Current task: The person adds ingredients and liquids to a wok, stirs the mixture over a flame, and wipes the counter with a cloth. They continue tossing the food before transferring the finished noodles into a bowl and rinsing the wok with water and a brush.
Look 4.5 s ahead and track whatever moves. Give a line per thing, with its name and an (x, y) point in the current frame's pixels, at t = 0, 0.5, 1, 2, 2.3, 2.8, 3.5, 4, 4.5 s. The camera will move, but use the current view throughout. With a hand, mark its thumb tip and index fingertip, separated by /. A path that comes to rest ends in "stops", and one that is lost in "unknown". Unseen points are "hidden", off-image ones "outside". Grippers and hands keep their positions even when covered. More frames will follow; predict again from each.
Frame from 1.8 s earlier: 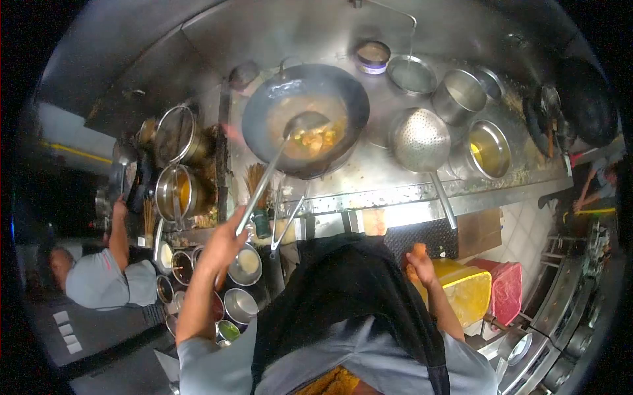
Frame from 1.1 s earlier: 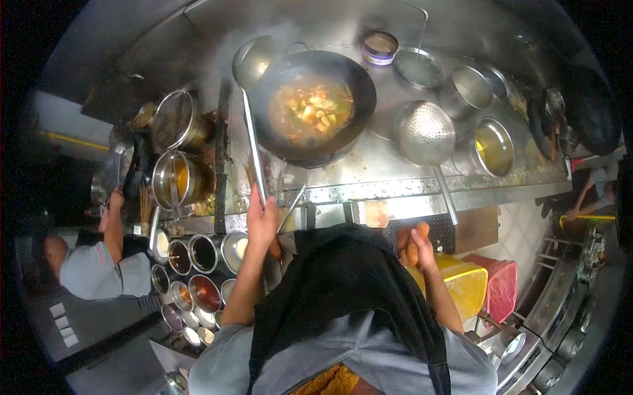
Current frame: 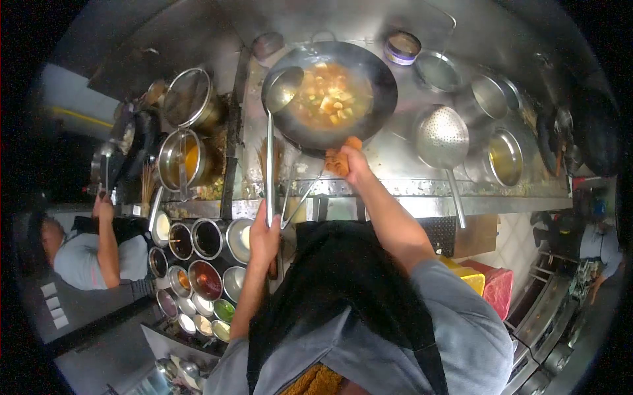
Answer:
black wok: (330, 97) (370, 122) (412, 166) (445, 336) (444, 342) (442, 352) (397, 383) outside outside
long metal ladle: (271, 160) (291, 136) (416, 227) (445, 341) (441, 351) (431, 379) (443, 366) outside outside
orange cloth: (340, 159) (388, 200) (442, 207) (470, 287) (468, 290) (468, 295) (431, 318) (397, 371) outside
left hand: (277, 214)/(265, 196) (286, 191)/(276, 162) (437, 267)/(414, 250) (468, 336)/(449, 345) (456, 352)/(439, 358) (456, 370)/(441, 379) (466, 361)/(449, 359) outside outside
right hand: (339, 146)/(334, 144) (388, 186)/(381, 179) (437, 199)/(427, 203) (463, 291)/(458, 294) (462, 296)/(458, 299) (463, 302)/(458, 304) (424, 328)/(418, 327) (393, 380)/(389, 378) outside

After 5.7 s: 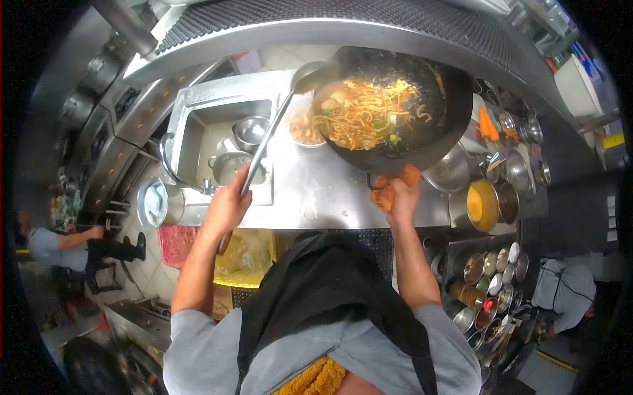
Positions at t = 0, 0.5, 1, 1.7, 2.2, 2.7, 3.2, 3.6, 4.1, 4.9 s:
black wok: (393, 109) (385, 101) (382, 103) (373, 99) (370, 93) (372, 92) (373, 94) (368, 91) (363, 89) (378, 85)
long metal ladle: (269, 136) (277, 127) (280, 110) (294, 118) (292, 157) (295, 153) (286, 146) (282, 145) (261, 155) (289, 136)
orange cloth: (389, 191) (384, 173) (377, 165) (368, 160) (367, 159) (366, 160) (368, 162) (365, 162) (366, 161) (369, 156)
left hand: (247, 192)/(248, 160) (245, 168)/(254, 139) (250, 156)/(258, 127) (270, 170)/(272, 141) (260, 201)/(268, 175) (270, 195)/(276, 170) (252, 192)/(261, 167) (251, 187)/(258, 161) (236, 203)/(236, 177) (258, 179)/(267, 159)
right hand: (391, 178)/(394, 164) (387, 162)/(393, 149) (380, 155)/(390, 141) (371, 150)/(381, 138) (371, 150)/(380, 137) (370, 150)/(378, 137) (372, 152)/(380, 138) (370, 152)/(377, 139) (373, 151)/(380, 140) (374, 145)/(386, 133)

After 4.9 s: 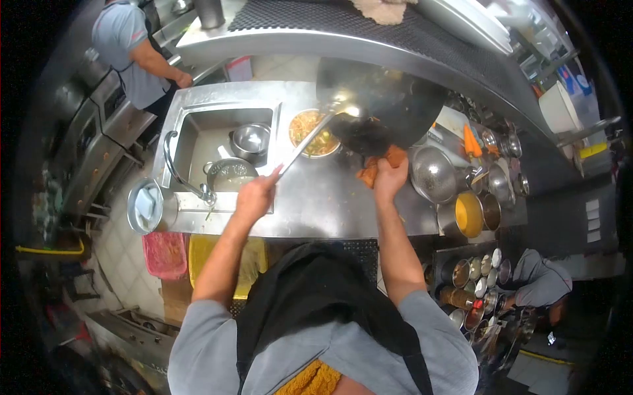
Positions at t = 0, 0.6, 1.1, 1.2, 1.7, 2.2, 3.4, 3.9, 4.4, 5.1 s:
black wok: (381, 103) (389, 107) (391, 111) (395, 111) (451, 237) outside outside stops
long metal ladle: (305, 144) (297, 138) (290, 152) (273, 153) (412, 277) outside outside outside outside outside
orange cloth: (377, 167) (381, 175) (372, 178) (373, 180) (407, 326) outside outside (252, 393) outside (318, 393)
left hand: (270, 184)/(282, 165) (260, 180)/(272, 158) (241, 189)/(256, 170) (230, 191)/(245, 172) (348, 291)/(361, 276) (388, 388)/(400, 384) outside outside outside outside
right hand: (382, 157)/(393, 147) (387, 164)/(396, 156) (381, 168)/(392, 160) (383, 171)/(394, 163) (419, 320)/(425, 316) outside outside outside/(244, 394) outside outside

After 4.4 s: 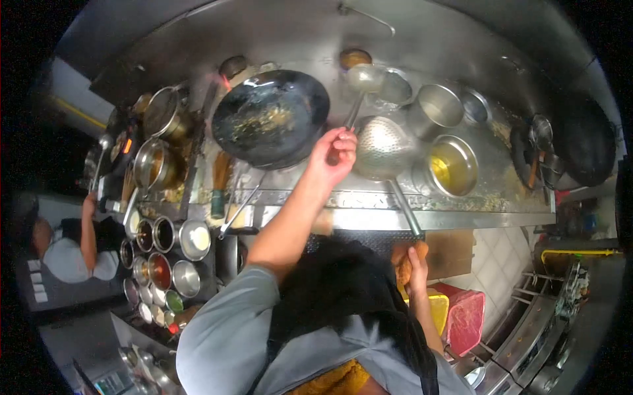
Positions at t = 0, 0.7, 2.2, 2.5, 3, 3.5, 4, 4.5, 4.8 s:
long metal ladle: (353, 114) (191, 167) (283, 132) (220, 182) (227, 135) (394, 106) (393, 108) (227, 155) (197, 172)
orange cloth: (404, 263) (356, 257) (313, 203) (260, 171) (286, 185) (439, 297) (426, 264) (293, 222) (265, 229)
left hand: (340, 128)/(347, 127) (188, 212)/(186, 192) (277, 148)/(278, 150) (209, 206)/(213, 201) (230, 187)/(219, 164) (402, 128)/(403, 123) (387, 111)/(385, 116) (233, 176)/(232, 175) (200, 210)/(203, 191)
right hand: (412, 249)/(407, 247) (365, 238)/(368, 231) (330, 180)/(323, 183) (272, 149)/(268, 153) (291, 171)/(295, 169) (445, 285)/(445, 283) (423, 250)/(426, 244) (297, 222)/(303, 205) (232, 214)/(234, 205)

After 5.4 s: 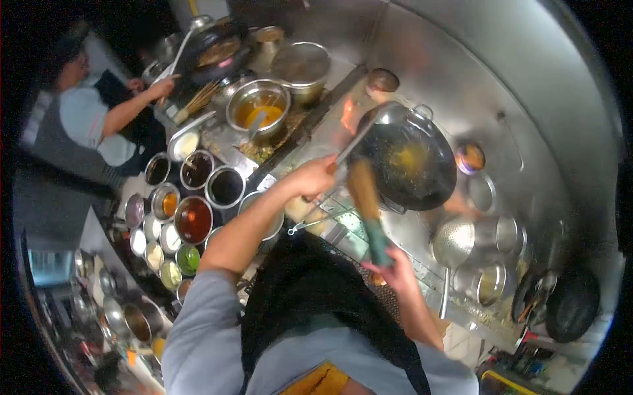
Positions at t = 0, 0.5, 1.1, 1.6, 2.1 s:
long metal ladle: (354, 143) (386, 226) (387, 227) (387, 232) (367, 172)
bamboo wok brush: (369, 212) (416, 184) (419, 172) (420, 159) (442, 157)
left hand: (334, 182)/(339, 158) (385, 235)/(382, 242) (395, 237)/(392, 242) (395, 242)/(394, 246) (365, 214)/(366, 203)
right hand: (387, 247)/(378, 234) (437, 196)/(438, 181) (430, 192)/(428, 183) (431, 173)/(428, 164) (447, 183)/(453, 169)

